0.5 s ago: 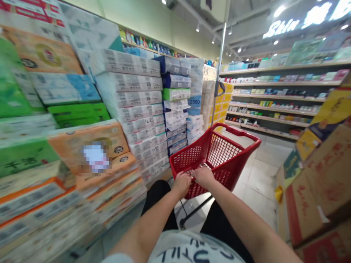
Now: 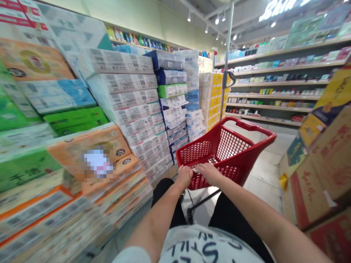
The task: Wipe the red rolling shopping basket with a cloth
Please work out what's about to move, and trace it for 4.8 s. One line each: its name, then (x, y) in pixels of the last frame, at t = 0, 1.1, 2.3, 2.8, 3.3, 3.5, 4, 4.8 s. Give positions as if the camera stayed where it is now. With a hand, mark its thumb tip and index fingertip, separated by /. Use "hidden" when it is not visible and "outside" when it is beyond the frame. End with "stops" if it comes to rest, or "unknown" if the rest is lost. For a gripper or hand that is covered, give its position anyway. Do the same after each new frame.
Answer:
small whitish cloth: (196, 169) (196, 168) (193, 170) (196, 168) (204, 169) (208, 169) (192, 174) (190, 159)
left hand: (191, 171)/(193, 175) (192, 173)/(194, 177) (191, 171)/(192, 175) (193, 172)/(194, 177) (204, 167)/(202, 156) (207, 175)/(208, 165) (192, 176)/(191, 176) (194, 163)/(192, 160)
right hand: (202, 174)/(196, 170) (198, 166)/(200, 170) (195, 171)/(197, 170) (197, 166)/(200, 170) unknown

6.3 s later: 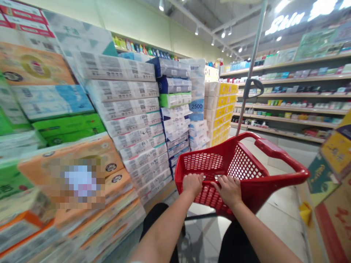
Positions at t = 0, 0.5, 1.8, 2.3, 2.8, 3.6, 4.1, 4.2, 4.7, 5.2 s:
red rolling shopping basket: (229, 175) (227, 175) (223, 175) (220, 174) (219, 175) (219, 174) (220, 174) (220, 173) (218, 176) (220, 177)
left hand: (202, 177)/(200, 183) (200, 180)/(197, 180) (199, 178)/(196, 179) (199, 174)/(195, 180) (202, 178)/(197, 182) (202, 176)/(198, 182) (208, 179)/(205, 182) (206, 182)/(205, 181) (207, 187)/(206, 183) (210, 191)/(207, 185)
right hand: (214, 181)/(220, 184) (210, 179)/(214, 181) (208, 179)/(212, 181) (207, 178)/(211, 181) (208, 179)/(212, 181) (209, 180)/(213, 181) (209, 180)/(212, 182) (209, 180)/(212, 182) (210, 183)/(214, 185) (210, 185)/(216, 185)

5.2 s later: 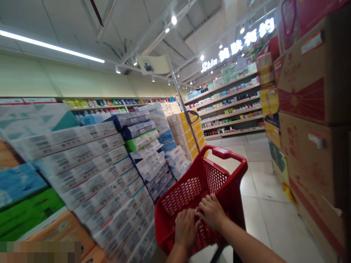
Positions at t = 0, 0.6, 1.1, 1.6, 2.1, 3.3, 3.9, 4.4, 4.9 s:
red rolling shopping basket: (200, 199) (204, 196) (210, 197) (209, 193) (208, 194) (207, 195) (207, 196) (208, 197) (209, 196)
small whitish cloth: hidden hidden hidden hidden hidden (202, 215) (193, 209) (200, 207) (198, 206)
left hand: (198, 219)/(195, 215) (204, 214)/(201, 214) (218, 217)/(212, 218) (206, 210)/(204, 215) (206, 215)/(205, 216) (205, 219)/(201, 215) (190, 202)/(196, 198) (189, 215)/(187, 208) (188, 219)/(190, 226)
right hand: (196, 212)/(201, 210) (206, 211)/(207, 208) (217, 213)/(217, 211) (211, 210)/(211, 210) (210, 211)/(212, 212) (209, 210)/(212, 211) (200, 229)/(196, 198) (207, 214)/(198, 203) (199, 208)/(197, 199)

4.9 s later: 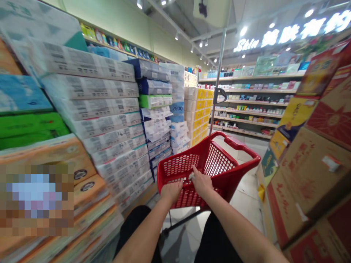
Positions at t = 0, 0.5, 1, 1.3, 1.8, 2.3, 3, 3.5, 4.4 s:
right hand: (193, 178)/(192, 171) (189, 183)/(189, 178) (190, 178)/(191, 176) (189, 181)/(191, 184) (191, 181)/(192, 185) (193, 177)/(194, 182) (196, 179)/(196, 182) (197, 182)/(195, 183) (194, 184)/(191, 181)

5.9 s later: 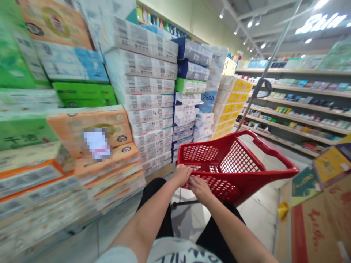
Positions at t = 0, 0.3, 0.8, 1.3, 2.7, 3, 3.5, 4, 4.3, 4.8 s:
red rolling shopping basket: (228, 169) (227, 169) (228, 167) (220, 166) (219, 161) (217, 162) (217, 162) (215, 162) (216, 161) (211, 161)
small whitish cloth: (190, 180) (190, 181) (191, 181) (190, 180) (190, 172) (194, 173) (202, 181) (199, 173) (199, 172) (204, 178)
left hand: (191, 170)/(191, 174) (191, 171)/(190, 174) (191, 171)/(190, 174) (189, 167)/(189, 171) (187, 165)/(187, 168) (187, 165)/(186, 169) (186, 164)/(185, 168) (186, 164)/(185, 168) (193, 165)/(194, 160) (192, 164)/(191, 165)
right hand: (190, 186)/(187, 185) (189, 187)/(186, 186) (189, 187)/(187, 186) (188, 185)/(185, 184) (192, 179)/(189, 176) (195, 180)/(192, 178) (201, 182)/(200, 182) (201, 177)/(200, 175) (201, 175)/(199, 172) (204, 177)/(204, 178)

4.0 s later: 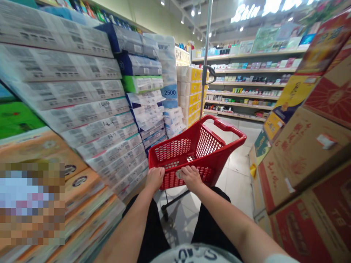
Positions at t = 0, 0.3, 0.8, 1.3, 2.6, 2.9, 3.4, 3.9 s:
red rolling shopping basket: (192, 156) (192, 156) (188, 158) (186, 156) stops
small whitish cloth: (180, 174) (179, 173) (186, 177) (180, 170) (184, 170) (186, 171) (188, 168) (194, 176)
left hand: (163, 170)/(164, 174) (170, 169)/(171, 163) (170, 168)/(170, 169) (167, 168)/(170, 167) stops
right hand: (182, 177)/(181, 176) (182, 176)/(179, 173) (186, 176)/(186, 177) (182, 174)/(182, 174) (185, 174)/(185, 172) (188, 172)/(187, 170) (191, 171)/(190, 170) (193, 176)/(192, 175)

